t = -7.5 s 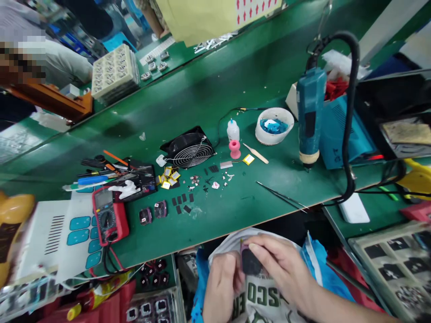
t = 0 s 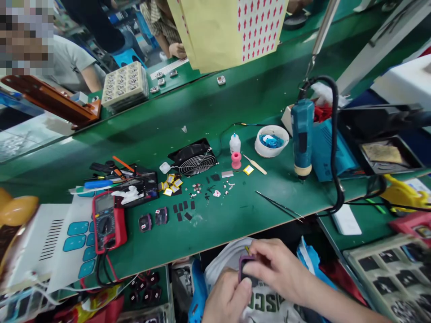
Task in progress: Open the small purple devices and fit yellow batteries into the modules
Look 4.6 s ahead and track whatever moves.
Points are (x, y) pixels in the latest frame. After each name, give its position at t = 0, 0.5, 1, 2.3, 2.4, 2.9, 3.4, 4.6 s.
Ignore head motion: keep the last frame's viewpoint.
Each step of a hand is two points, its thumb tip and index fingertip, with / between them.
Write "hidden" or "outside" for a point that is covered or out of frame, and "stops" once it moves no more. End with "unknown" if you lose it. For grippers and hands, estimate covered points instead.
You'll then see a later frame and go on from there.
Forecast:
small purple device: (248, 267) (253, 271) (248, 260) (231, 234) (230, 230) (229, 224) (229, 226) (228, 228)
black tweezers: (279, 206) (279, 206) (279, 206) (279, 206) (279, 206) (279, 206) (268, 191) (260, 228)
yellow battery: (248, 250) (251, 250) (245, 237) (243, 229) (242, 228) (241, 221) stops

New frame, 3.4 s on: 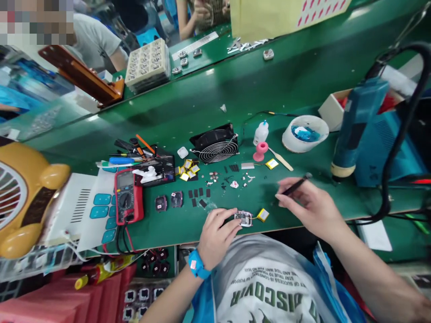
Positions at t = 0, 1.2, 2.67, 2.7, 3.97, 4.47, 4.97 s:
black tweezers: (294, 188) (280, 226) (282, 222) (282, 221) (274, 220) (275, 213) (275, 206)
right hand: (278, 195)/(274, 193) (252, 220)/(242, 226) (253, 217)/(247, 224) stops

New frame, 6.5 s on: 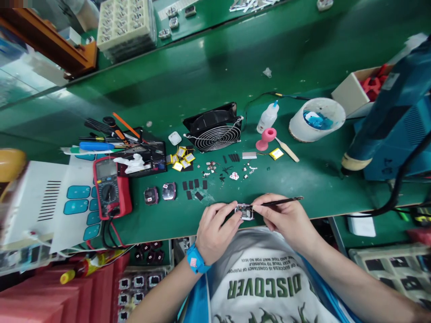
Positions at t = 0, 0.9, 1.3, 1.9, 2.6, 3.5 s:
black tweezers: (277, 202) (278, 205) (279, 206) (280, 208) (281, 181) (291, 185)
right hand: (246, 205)/(252, 209) (251, 204)/(252, 211) (249, 206)/(253, 212) (248, 208)/(254, 215) (270, 185)/(290, 203) (265, 216)/(255, 208)

